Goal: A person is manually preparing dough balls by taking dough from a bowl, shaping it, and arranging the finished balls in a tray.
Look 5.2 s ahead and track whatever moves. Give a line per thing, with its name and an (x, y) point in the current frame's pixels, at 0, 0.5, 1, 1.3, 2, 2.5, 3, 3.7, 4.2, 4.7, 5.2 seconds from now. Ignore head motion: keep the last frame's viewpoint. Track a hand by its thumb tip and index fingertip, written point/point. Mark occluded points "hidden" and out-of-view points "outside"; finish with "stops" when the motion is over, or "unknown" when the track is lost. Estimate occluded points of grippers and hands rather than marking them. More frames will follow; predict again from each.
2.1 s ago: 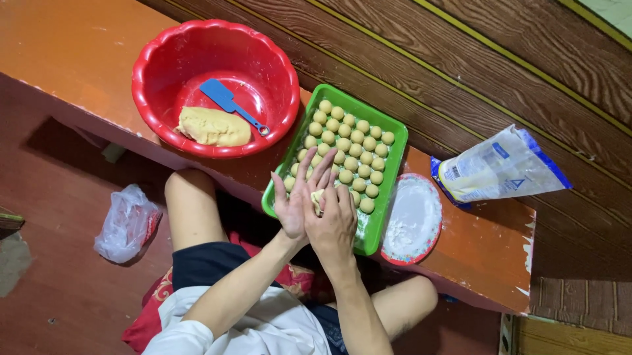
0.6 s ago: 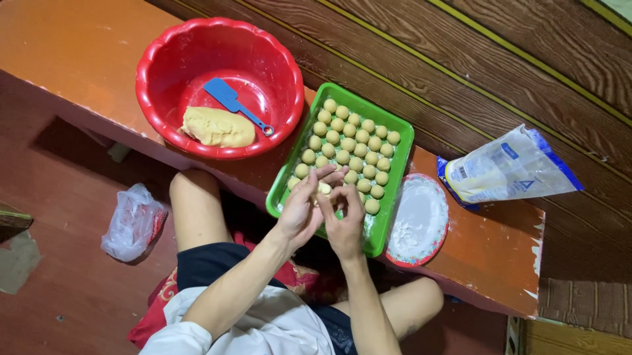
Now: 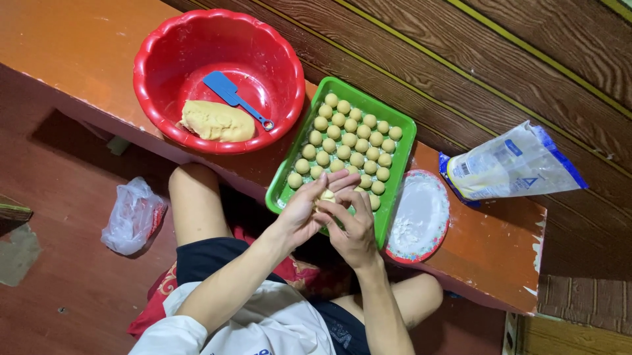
left hand: (321, 172)/(344, 171) (323, 174)/(346, 174) (294, 165)/(342, 168) (298, 167)/(344, 169) (317, 171)/(346, 179) (323, 170)/(347, 184) (316, 164)/(348, 175) (297, 169)/(340, 171) (312, 174)/(343, 178) (293, 168)/(338, 173) (275, 165)/(340, 163)
right hand: (312, 211)/(316, 200) (315, 212)/(320, 203) (321, 194)/(337, 205) (307, 209)/(330, 208) (329, 208)/(340, 207) (329, 203)/(342, 204) (313, 203)/(338, 180) (316, 199)/(335, 202) (327, 194)/(336, 196) (316, 193)/(333, 208) (302, 197)/(325, 204)

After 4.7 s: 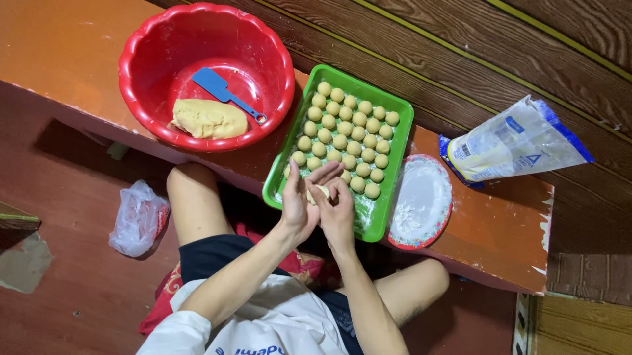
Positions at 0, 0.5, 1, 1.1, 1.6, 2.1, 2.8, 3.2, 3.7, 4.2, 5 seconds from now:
small yellow dough ball: (318, 194) (316, 187) (321, 187) (328, 191) (336, 182) (333, 190) (330, 183) (332, 186) (329, 192) stops
left hand: (288, 159)/(335, 161) (269, 155)/(336, 151) (295, 161)/(338, 160) (305, 166)/(342, 164) (325, 160)/(346, 157) (333, 164)/(350, 164) (317, 158)/(339, 166) (320, 162)/(339, 174) (323, 166)/(346, 166) (324, 163)/(351, 175) (312, 156)/(348, 169)
right hand: (314, 183)/(332, 197) (299, 188)/(323, 194) (316, 178)/(333, 182) (316, 180)/(334, 183) (332, 172)/(343, 182) (338, 179)/(345, 172) (317, 189)/(343, 185) (346, 179)/(345, 184) (341, 182)/(340, 183) (323, 194)/(331, 184) (324, 192)/(330, 182)

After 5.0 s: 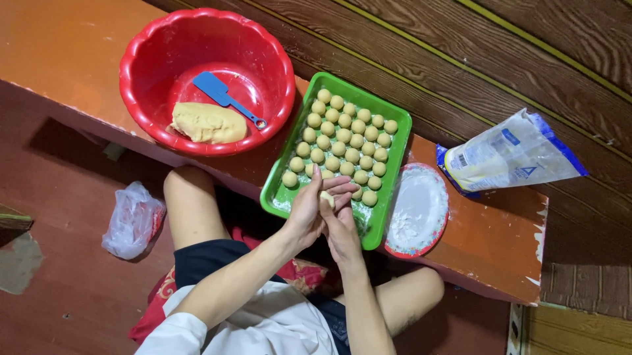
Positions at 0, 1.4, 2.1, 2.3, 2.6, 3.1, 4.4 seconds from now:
small yellow dough ball: (327, 199) (325, 196) hidden hidden hidden hidden (312, 227)
left hand: (311, 166)/(347, 179) (316, 163)/(349, 175) (332, 176)/(356, 167) (330, 172)/(357, 161) (320, 172)/(355, 155) (328, 191)/(363, 171) (293, 183)/(340, 172)
right hand: (323, 201)/(329, 191) (316, 191)/(342, 184) (358, 185)/(374, 146) (322, 199)/(331, 157) (346, 207)/(350, 156) (338, 219)/(343, 154) (301, 237)/(320, 173)

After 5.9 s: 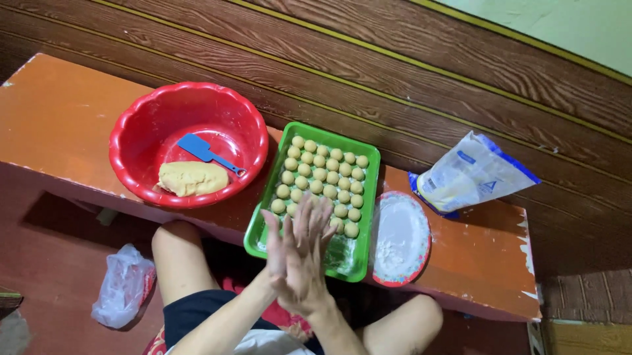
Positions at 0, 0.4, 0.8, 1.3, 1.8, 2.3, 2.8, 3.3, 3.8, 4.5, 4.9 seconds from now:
left hand: (259, 213)/(311, 191) (275, 216)/(325, 194) (249, 207)/(313, 184) (265, 212)/(328, 201) (279, 207)/(334, 184) (257, 201)/(313, 180) (253, 205)/(310, 186) (265, 234)/(316, 192) (271, 207)/(326, 190) (269, 209)/(330, 202) (257, 209)/(311, 191)
right hand: (276, 277)/(287, 221) (297, 251)/(316, 197) (291, 260)/(307, 210) (285, 276)/(285, 209) (273, 261)/(286, 201) (265, 277)/(260, 205) (277, 262)/(279, 191) (271, 262)/(281, 192) (254, 275)/(269, 206) (283, 249)/(299, 192) (251, 291)/(257, 222)

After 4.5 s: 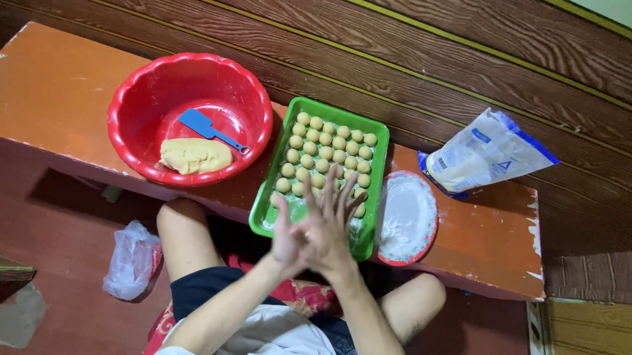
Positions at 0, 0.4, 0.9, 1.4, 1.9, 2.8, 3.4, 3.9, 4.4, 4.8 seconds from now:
small yellow dough ball: hidden hidden (297, 233) hidden hidden hidden (295, 211) (323, 219) (299, 213) (298, 209)
left hand: (272, 194)/(335, 189) (260, 194)/(316, 177) (240, 188)/(299, 171) (269, 204)/(309, 166) (251, 188)/(304, 164) (260, 227)/(288, 178) (252, 175)/(312, 160) (258, 195)/(299, 176) (285, 202)/(276, 188) (283, 206)/(281, 192)
right hand: (287, 236)/(304, 178) (254, 278)/(260, 208) (274, 245)/(289, 184) (252, 255)/(269, 189) (251, 258)/(257, 197) (283, 232)/(294, 177) (289, 230)/(302, 201) (312, 228)/(323, 208) (298, 222)/(295, 208) (296, 220)/(298, 207)

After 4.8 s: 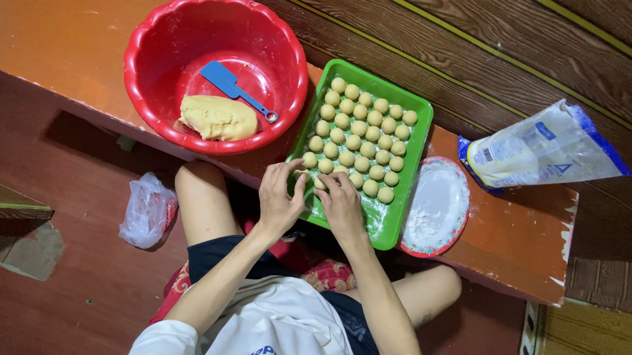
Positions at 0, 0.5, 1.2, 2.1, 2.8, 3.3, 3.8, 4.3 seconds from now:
blue spatula: (232, 89) (232, 89) (232, 89) (215, 81) (218, 73) (219, 56) (225, 65) (228, 62)
large yellow dough lump: (218, 118) (218, 118) (218, 118) (211, 116) (228, 115) stops
left hand: (305, 176)/(305, 161) (305, 178)/(306, 163) (306, 177)/(307, 168) (203, 106)/(183, 96) (215, 134)/(200, 86) (226, 102)/(206, 83) (237, 93)/(218, 95) (228, 104)/(217, 86)
right hand: (316, 192)/(319, 178) (314, 190)/(320, 175) (315, 189)/(326, 177) (248, 96)/(242, 83) (260, 94)/(259, 92) (261, 75)/(250, 56) (263, 73)/(251, 63) (263, 70)/(252, 59)

